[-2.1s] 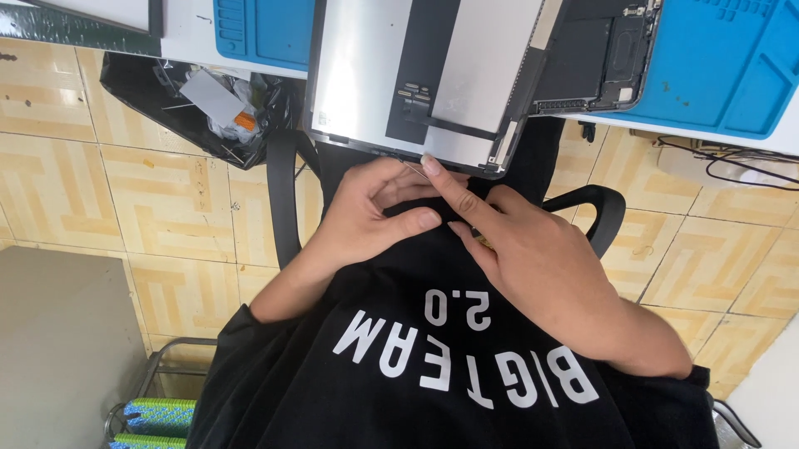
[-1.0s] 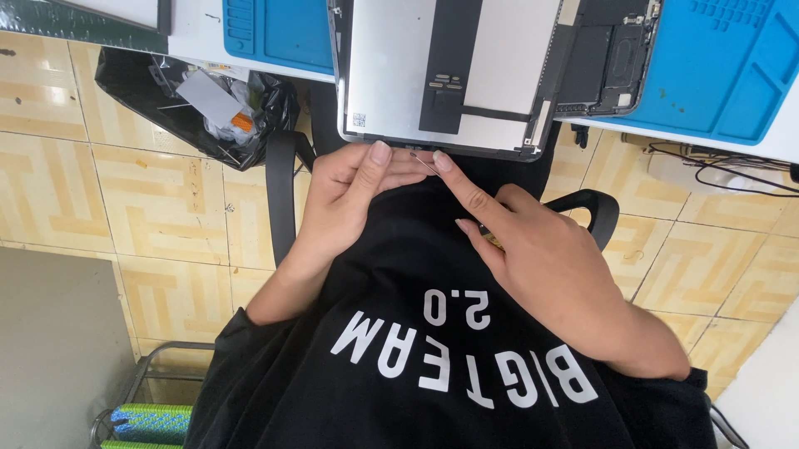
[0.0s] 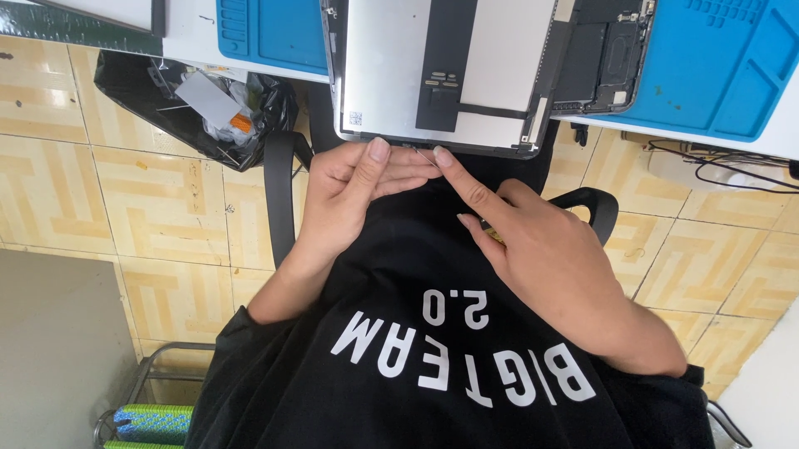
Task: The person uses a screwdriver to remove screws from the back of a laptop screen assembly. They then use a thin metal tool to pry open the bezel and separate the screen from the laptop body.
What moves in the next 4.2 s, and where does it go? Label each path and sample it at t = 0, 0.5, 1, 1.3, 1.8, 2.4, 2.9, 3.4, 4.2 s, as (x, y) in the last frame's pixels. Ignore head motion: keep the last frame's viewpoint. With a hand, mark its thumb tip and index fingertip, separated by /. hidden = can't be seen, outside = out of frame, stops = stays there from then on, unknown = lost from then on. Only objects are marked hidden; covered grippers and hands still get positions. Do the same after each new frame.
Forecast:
silver-backed screen panel: (446, 66) (452, 66) (454, 65) (453, 65) (454, 65) (450, 64) (451, 65) (452, 44) (452, 44)
screwdriver with black and yellow handle: (483, 223) (482, 224) (484, 226) (488, 223) (487, 222) (483, 221) (477, 221) (501, 239) (529, 301)
left hand: (387, 145)/(426, 154) (393, 146)/(432, 158) (393, 148)/(432, 156) (392, 146)/(434, 156) (393, 144)/(435, 154) (394, 145)/(432, 154) (391, 143)/(428, 156) (405, 170)/(433, 152) (431, 281)/(413, 287)
right hand: (467, 223)/(448, 155) (465, 227)/(444, 159) (466, 227)/(447, 157) (470, 223)/(450, 152) (469, 222)/(449, 151) (466, 221)/(447, 151) (463, 222)/(444, 152) (488, 255)/(471, 184) (531, 316)/(488, 288)

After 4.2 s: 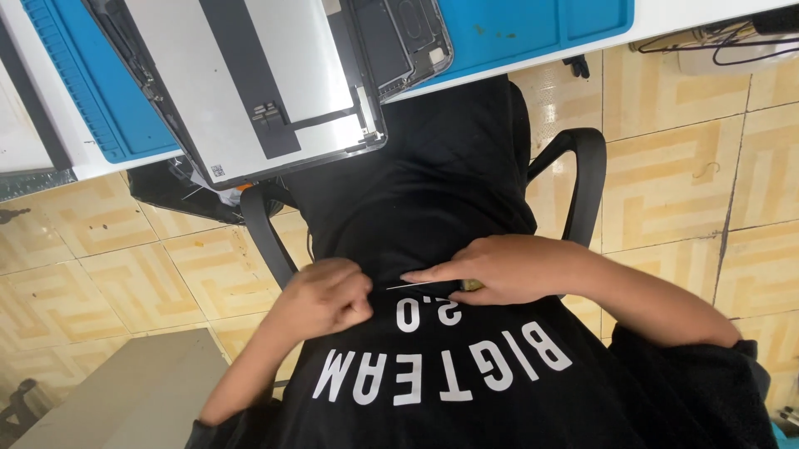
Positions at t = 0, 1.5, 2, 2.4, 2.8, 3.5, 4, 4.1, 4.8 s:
silver-backed screen panel: (256, 75) (243, 78) (240, 79) stops
screwdriver with black and yellow handle: (456, 284) (461, 154) (442, 150) (438, 151) (434, 149) (440, 158) (426, 183) stops
left hand: (362, 290)/(352, 300) (363, 150)/(372, 132) (360, 152)/(364, 131) (358, 150)/(364, 133) (359, 149)/(368, 137) (360, 146)/(369, 132) (358, 143)/(366, 123) (337, 135)/(368, 131) (320, 127)/(373, 149)
right hand: (459, 299)/(414, 282) (490, 156)/(413, 124) (493, 138)/(397, 124) (488, 143)/(392, 127) (485, 142)/(389, 123) (481, 164)/(396, 123) (414, 210)/(393, 129) (410, 209)/(391, 132) (414, 211)/(394, 140)

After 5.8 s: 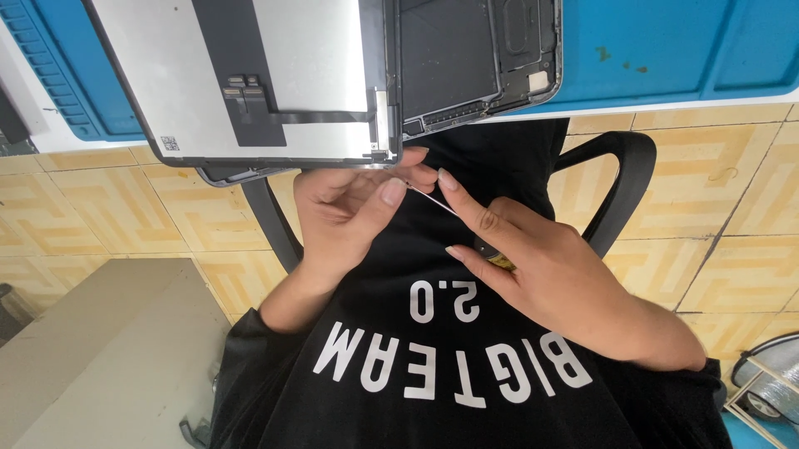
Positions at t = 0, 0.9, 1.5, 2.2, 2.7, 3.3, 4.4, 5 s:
screwdriver with black and yellow handle: (478, 239) (479, 259) (484, 293) (486, 245) (483, 236) stops
left hand: (400, 185)/(413, 163) (421, 221)/(439, 202) (270, 230)/(267, 227) (390, 185)/(400, 177) (384, 179)/(401, 170) (386, 180)/(404, 164) stops
right hand: (455, 255)/(449, 183) (469, 275)/(438, 214) (479, 318)/(431, 255) (462, 271)/(438, 168) (458, 259)/(434, 158) (455, 260)/(436, 156) (459, 257)/(441, 150) (457, 254)/(441, 142)

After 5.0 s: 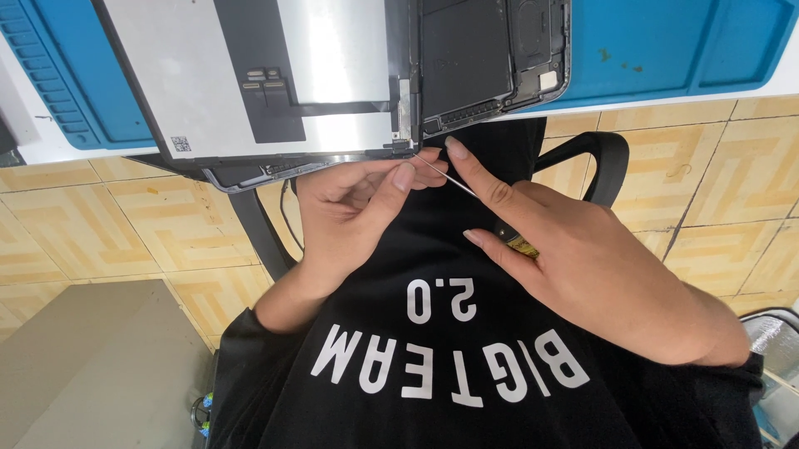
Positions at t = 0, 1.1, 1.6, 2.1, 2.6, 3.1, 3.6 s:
left hand: (411, 174)/(426, 160) (380, 159)/(420, 169) (382, 157)/(421, 170) (383, 156)/(422, 171) (380, 158)/(421, 175) (382, 159)/(421, 179) (393, 177)/(425, 177)
right hand: (473, 247)/(456, 139) (471, 247)/(450, 142) (470, 247)/(448, 142) (468, 248)/(449, 144) (469, 247)/(445, 147) (467, 244)/(446, 141) (473, 259)/(450, 159)

